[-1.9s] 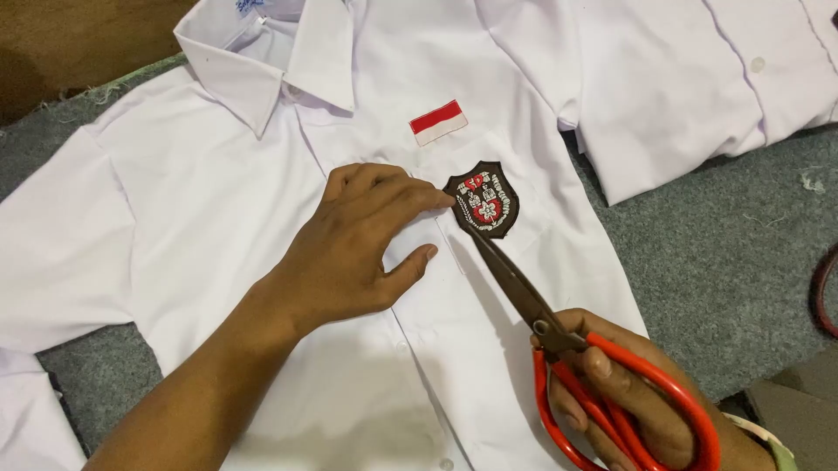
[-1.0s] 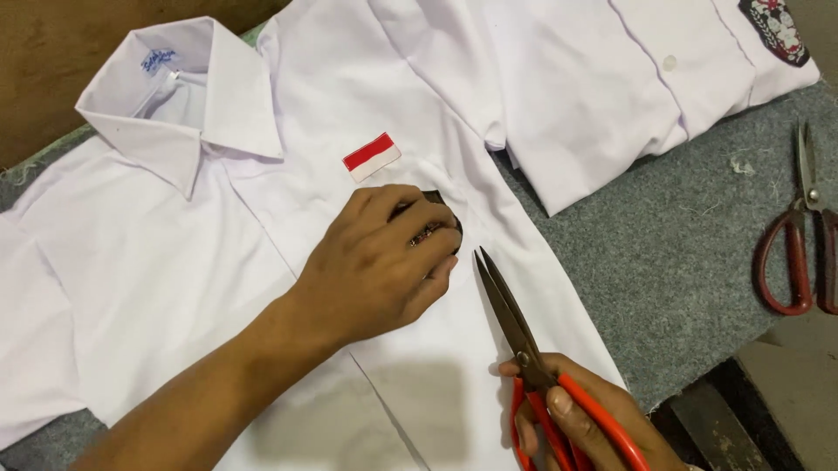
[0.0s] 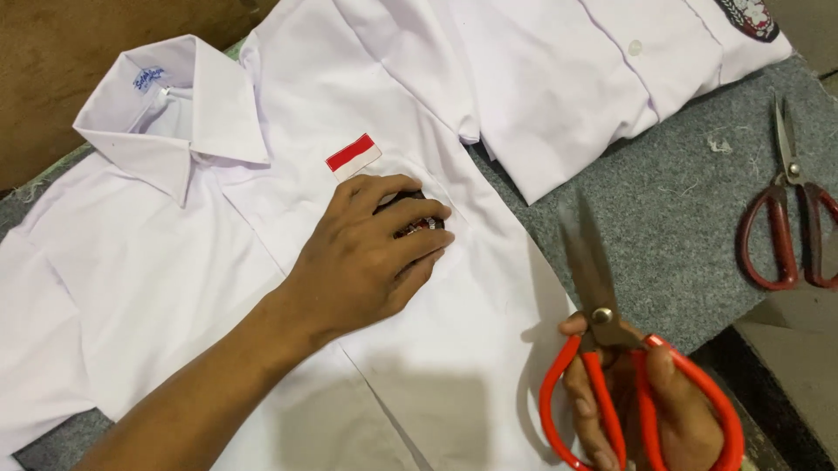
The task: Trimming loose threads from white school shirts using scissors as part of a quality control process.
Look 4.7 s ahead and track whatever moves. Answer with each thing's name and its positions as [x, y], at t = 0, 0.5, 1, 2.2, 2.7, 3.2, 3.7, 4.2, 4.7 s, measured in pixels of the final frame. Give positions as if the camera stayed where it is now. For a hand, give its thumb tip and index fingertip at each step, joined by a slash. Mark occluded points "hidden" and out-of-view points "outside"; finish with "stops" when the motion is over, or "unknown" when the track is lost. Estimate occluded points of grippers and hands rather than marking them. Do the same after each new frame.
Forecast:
bright red-handled scissors: [608, 332] [675, 262] [657, 268] [616, 305] [526, 370] [496, 356] [508, 357] [488, 347] [498, 350]
left hand: [437, 242]/[447, 240] outside [433, 328]/[453, 328] [390, 283]/[391, 299] [389, 285]/[392, 297] [390, 283]/[392, 301] [386, 280]/[392, 297] [392, 281]/[391, 299] [386, 264]/[390, 282]
right hand: [658, 344]/[563, 326] [726, 272]/[628, 246] [703, 282]/[612, 253] [636, 338]/[581, 289] [535, 406]/[528, 337] [503, 389]/[495, 322] [513, 408]/[505, 328] [495, 391]/[492, 320] [512, 394]/[504, 325]

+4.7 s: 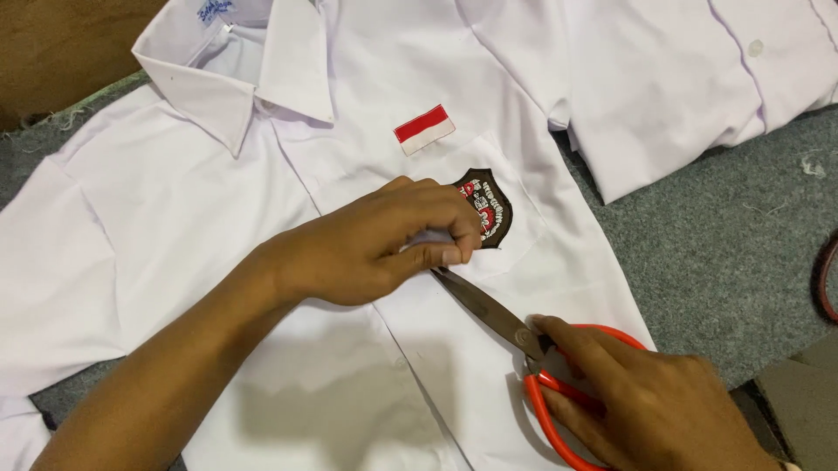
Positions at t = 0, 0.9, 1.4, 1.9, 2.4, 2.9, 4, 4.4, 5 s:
bright red-handled scissors: [537, 351] [674, 270] [501, 116] [475, 137] [411, 126] [385, 107] [464, 213] stops
left hand: [457, 247]/[457, 267] [567, 446]/[606, 366] [477, 329]/[504, 260] [336, 246]/[280, 155] [313, 207]/[281, 151] [326, 193]/[296, 143] [292, 182]/[287, 140] [290, 186]/[283, 141] [293, 190]/[285, 141]
right hand: [548, 397]/[546, 325] [662, 316]/[685, 237] [502, 158]/[501, 87] [493, 182]/[473, 116] [413, 190]/[401, 110] [402, 116]/[380, 125] [476, 232]/[459, 230] stops

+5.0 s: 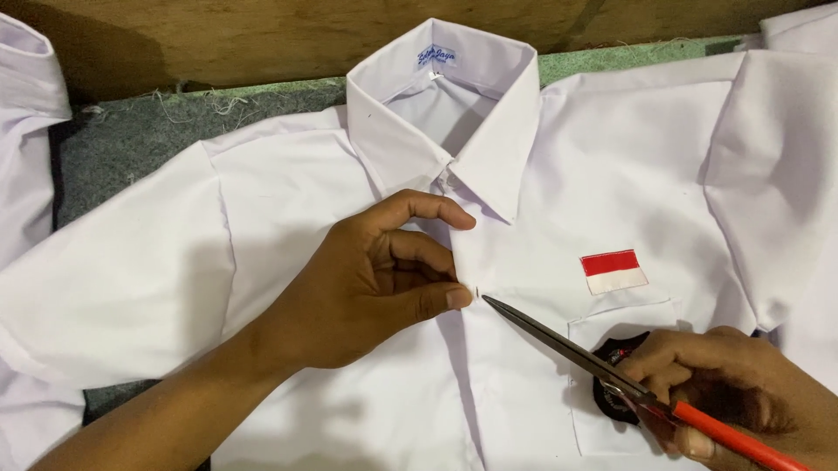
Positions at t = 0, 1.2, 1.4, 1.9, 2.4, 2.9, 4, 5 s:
bright red-handled scissors: [642, 396] [643, 397] [645, 396] [643, 397] [638, 400] [631, 401] [632, 411] [623, 384]
left hand: [468, 300]/[470, 234] [470, 306]/[476, 255] [470, 306]/[475, 258] [470, 309]/[476, 262] [470, 306]/[478, 250] [473, 303]/[481, 237] [473, 300]/[480, 237] [464, 289]/[475, 302]
right hand: [670, 443]/[611, 401] [678, 449]/[611, 402] [676, 444]/[610, 401] [682, 444]/[610, 402] [673, 445]/[604, 399] [700, 404]/[593, 423] [703, 412]/[604, 432] [634, 411]/[616, 346]

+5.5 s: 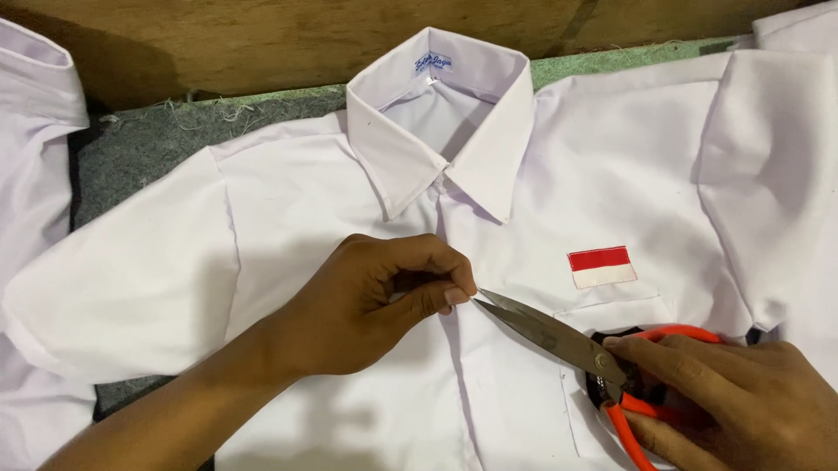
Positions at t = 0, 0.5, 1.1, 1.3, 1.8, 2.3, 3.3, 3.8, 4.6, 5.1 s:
bright red-handled scissors: [618, 374] [599, 363] [590, 357] [593, 347] [596, 341] [608, 347] [664, 325] [677, 322] [643, 275] [647, 278]
left hand: [458, 289]/[464, 298] [467, 287]/[471, 297] [465, 289]/[475, 294] [441, 257]/[450, 257] [55, 87]/[60, 77] [397, 196]/[389, 107] [499, 133]/[446, 86] outside [556, 404]/[568, 381] [561, 378]/[554, 374]
right hand: [626, 402]/[618, 340] [610, 388]/[605, 331] [605, 364]/[598, 323] [600, 374]/[603, 317] [605, 378]/[601, 320] [609, 383]/[599, 321] [660, 362]/[673, 304] [672, 339]/[729, 318] [640, 307]/[670, 258] [643, 311]/[672, 256]

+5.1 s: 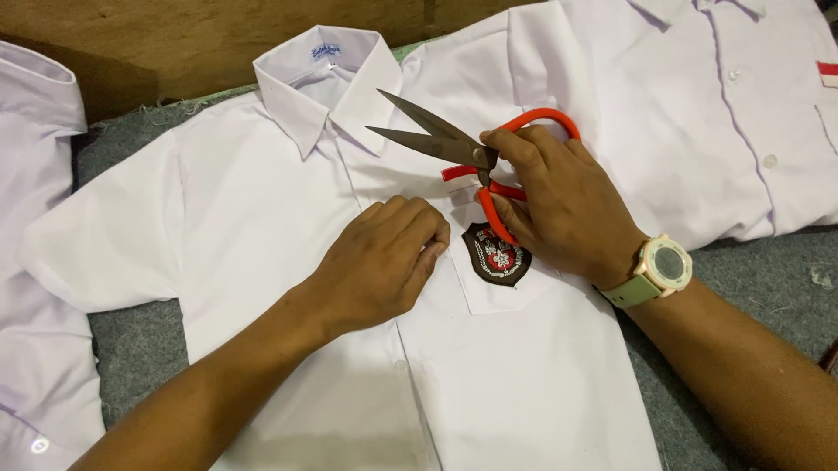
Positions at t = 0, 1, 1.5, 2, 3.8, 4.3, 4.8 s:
bright red-handled scissors: [484, 160] [485, 157] [485, 163] [479, 159] hidden [740, 360] [740, 360]
white short-sleeved school shirt: [390, 294] [390, 294] [390, 294] [390, 294] [390, 294] [390, 294] [414, 318]
left hand: [440, 246]/[437, 247] [514, 411]/[535, 325] outside/[560, 426] outside outside outside outside

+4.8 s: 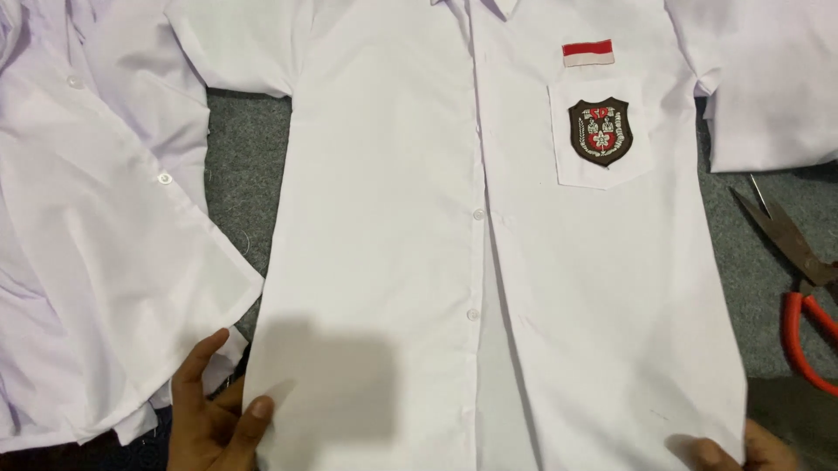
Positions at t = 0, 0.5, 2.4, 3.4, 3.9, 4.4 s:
white short-sleeved school shirt: [484, 196] [485, 203] [460, 193] [453, 190] [436, 176] [413, 194]
left hand: [266, 401]/[223, 339] [310, 441]/[313, 404] [487, 428]/[494, 399] outside outside outside
right hand: [692, 443]/[689, 417] [696, 437]/[702, 420] [619, 445]/[629, 443] [687, 30]/[700, 29] [668, 18]/[657, 28] [743, 138]/[751, 76]

